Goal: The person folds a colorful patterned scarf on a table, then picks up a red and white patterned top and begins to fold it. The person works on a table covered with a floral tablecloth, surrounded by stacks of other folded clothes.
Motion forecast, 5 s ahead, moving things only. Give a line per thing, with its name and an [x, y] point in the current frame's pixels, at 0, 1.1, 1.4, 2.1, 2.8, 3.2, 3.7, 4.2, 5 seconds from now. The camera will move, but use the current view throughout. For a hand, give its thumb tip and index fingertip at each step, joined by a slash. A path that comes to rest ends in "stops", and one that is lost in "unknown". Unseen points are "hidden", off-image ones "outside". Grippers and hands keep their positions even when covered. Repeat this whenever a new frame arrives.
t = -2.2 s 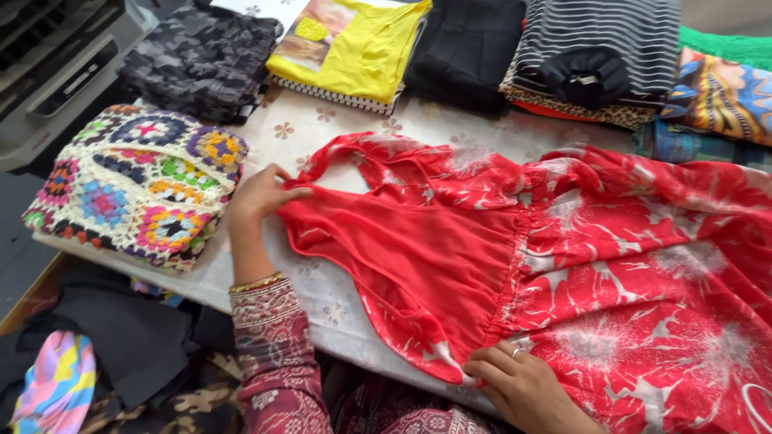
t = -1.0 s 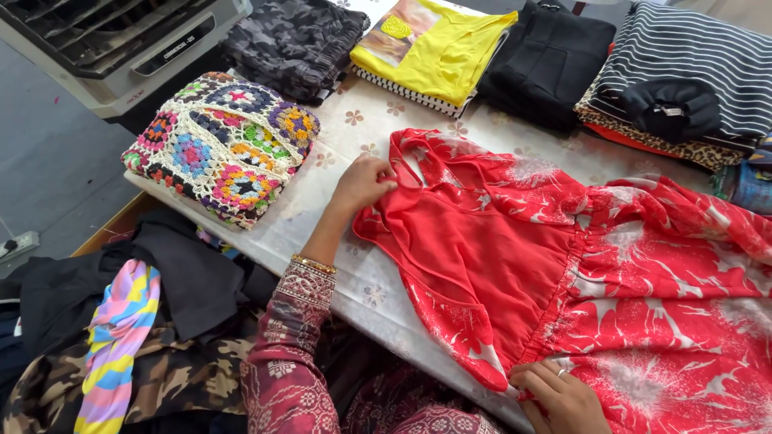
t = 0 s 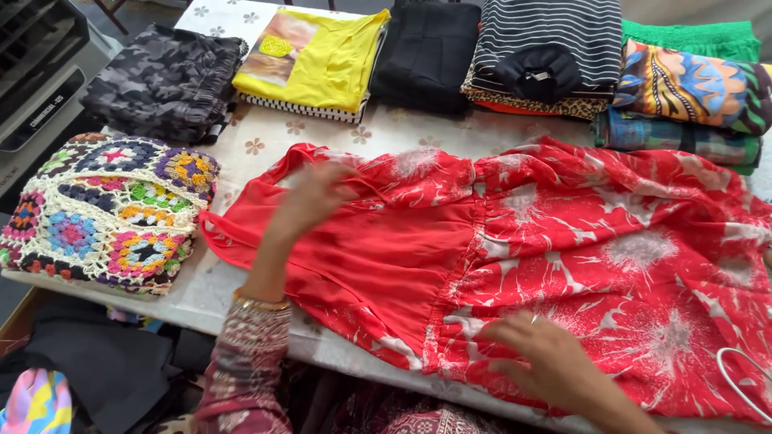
red and white floral dress: [485, 265] [500, 231] [500, 235] [495, 216] [499, 226] [505, 226] [509, 209] [510, 200] [509, 227]
left hand: [353, 195]/[355, 175] [394, 100]/[387, 101] [427, 153]/[438, 140] [311, 160]/[314, 146] [379, 149]/[378, 139] [379, 160]/[380, 132] [350, 216]/[355, 189] [441, 295]/[472, 287] [444, 302]/[444, 300]
right hand: [491, 370]/[478, 338] [711, 127]/[707, 124] [593, 186]/[596, 165] [430, 365]/[403, 308] [460, 278]/[446, 247] [497, 172]/[504, 150] [519, 128]/[523, 127] [525, 124]/[525, 120] [488, 151]/[500, 140]

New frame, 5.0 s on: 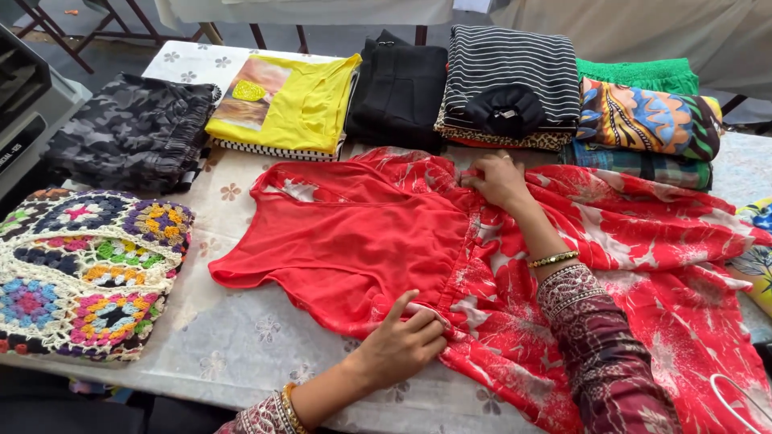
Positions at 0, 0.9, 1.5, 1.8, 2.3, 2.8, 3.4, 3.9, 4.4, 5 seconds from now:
left hand: [435, 347]/[435, 344] [416, 338]/[421, 327] [422, 374]/[449, 347] [410, 341]/[430, 333] [399, 334]/[418, 325] [424, 269]/[424, 259] [449, 325]/[447, 276] [413, 317]/[435, 307] [415, 317]/[431, 305] [470, 278]/[475, 255]
right hand: [464, 182]/[473, 169] [473, 265]/[471, 250] outside/[446, 379] [596, 365]/[581, 344] [763, 417]/[744, 385] [722, 294]/[722, 262] [700, 357]/[677, 308] outside [668, 327]/[680, 290] [602, 232]/[602, 203]

